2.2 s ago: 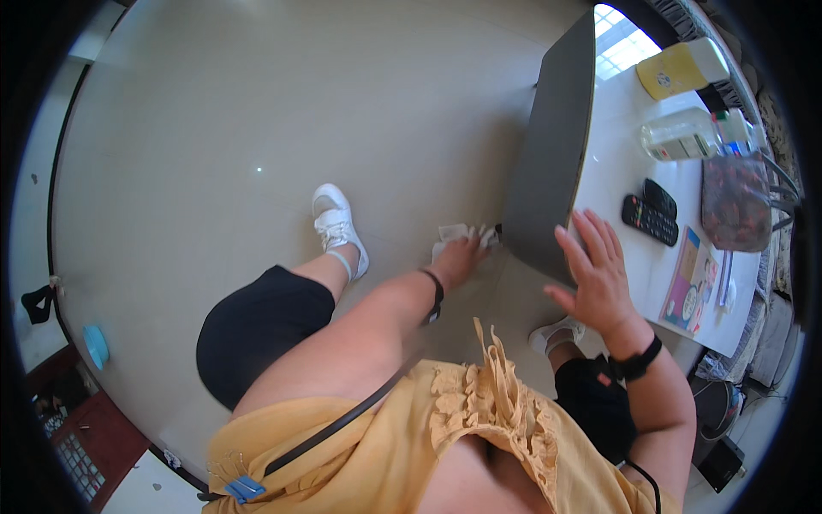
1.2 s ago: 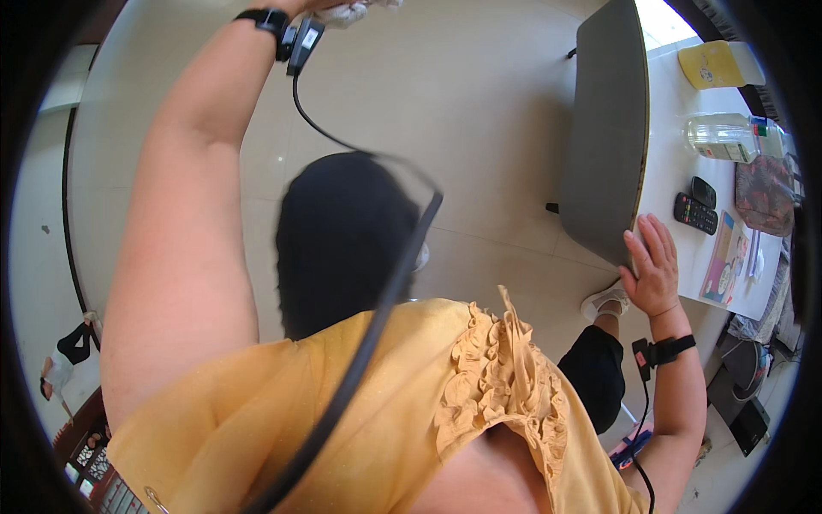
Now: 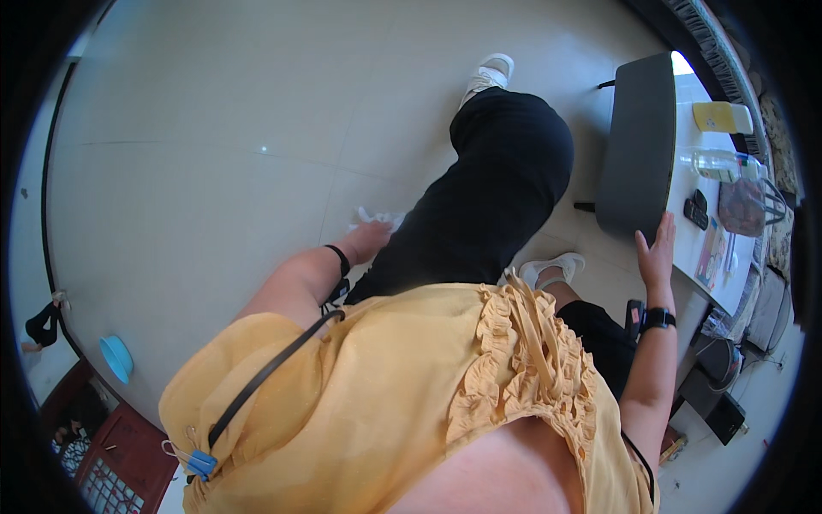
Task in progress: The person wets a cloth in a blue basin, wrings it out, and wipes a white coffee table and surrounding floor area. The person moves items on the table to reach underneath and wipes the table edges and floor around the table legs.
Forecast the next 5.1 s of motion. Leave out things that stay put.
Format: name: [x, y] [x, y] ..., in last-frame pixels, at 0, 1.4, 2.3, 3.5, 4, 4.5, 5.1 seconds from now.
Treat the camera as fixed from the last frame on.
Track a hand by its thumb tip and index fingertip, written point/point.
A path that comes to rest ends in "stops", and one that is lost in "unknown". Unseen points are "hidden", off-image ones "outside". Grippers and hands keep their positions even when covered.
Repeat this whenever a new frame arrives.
white cleaning cloth: [376, 220] outside [647, 128] [585, 143] [612, 76] [603, 85] [586, 226]
left hand: [387, 243]/[397, 236] outside [655, 159]/[647, 124] [600, 148]/[592, 152] [611, 74]/[605, 78] [613, 82]/[610, 88] [592, 219]/[587, 227]
right hand: [640, 232]/[667, 210] [639, 236]/[666, 216] [671, 165]/[682, 148] [661, 161]/[677, 149] [657, 161]/[673, 146] [658, 166]/[674, 150] [660, 158]/[674, 145]

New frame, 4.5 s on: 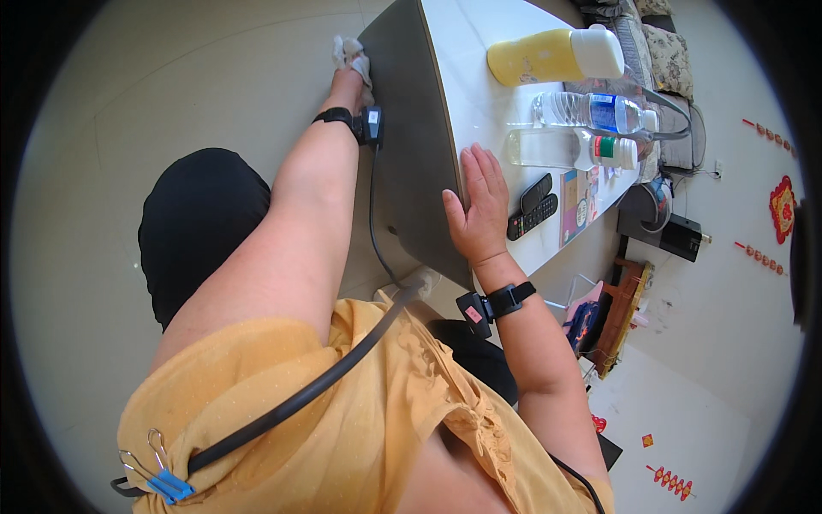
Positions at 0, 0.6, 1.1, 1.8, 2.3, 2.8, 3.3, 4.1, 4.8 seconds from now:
white cleaning cloth: [352, 62] [412, 241] [431, 37] [407, 209] [400, 40] [399, 211] [372, 125] [368, 38] [421, 16]
left hand: [363, 52]/[364, 56] [414, 233]/[415, 238] [418, 26]/[424, 8] [400, 218]/[399, 208] [410, 51]/[399, 40] [402, 208]/[396, 205] [385, 108]/[393, 114] [375, 16]/[386, 27] outside/[432, 13]
right hand: [448, 192]/[466, 153] [448, 177]/[465, 142] [462, 172]/[464, 141] [462, 181]/[469, 145] [446, 192]/[467, 150] [448, 186]/[466, 147] [439, 154]/[461, 121] [427, 203]/[460, 152] [408, 143]/[444, 95]

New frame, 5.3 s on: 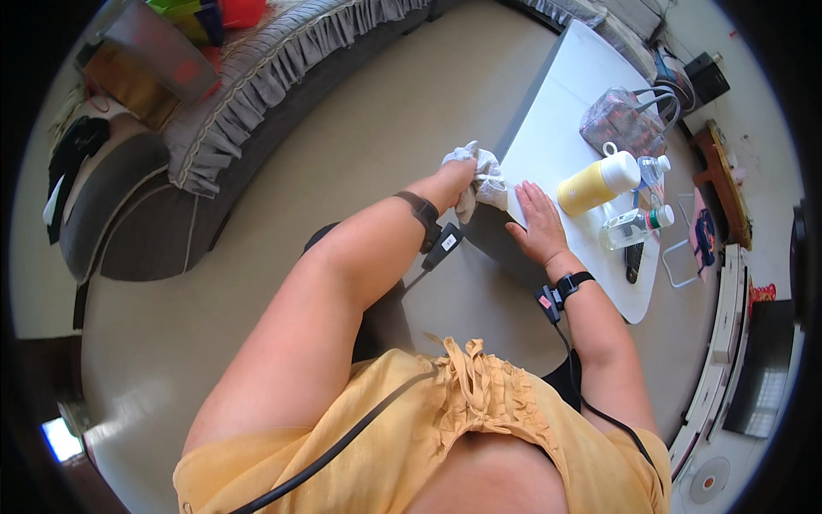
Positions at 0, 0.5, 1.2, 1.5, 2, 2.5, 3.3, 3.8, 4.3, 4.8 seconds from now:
white cleaning cloth: [480, 177] [503, 192] [481, 173] [502, 158] [521, 152] [546, 118] [515, 144] [494, 174] [493, 190] [470, 197]
left hand: [476, 159]/[481, 169] [520, 172]/[514, 186] [482, 182]/[484, 179] [502, 167]/[498, 156] [522, 160]/[517, 160] [552, 119]/[540, 121] [522, 137]/[510, 154] [503, 169]/[498, 183] [501, 179]/[500, 200] [489, 196]/[492, 211]
right hand: [510, 225]/[519, 188] [518, 231]/[526, 192] [512, 197]/[521, 179] [515, 175]/[530, 155] [510, 179]/[534, 156] [512, 158]/[539, 145] [516, 161]/[534, 145] [524, 156]/[539, 142] [520, 160]/[536, 141] [519, 163]/[534, 144]

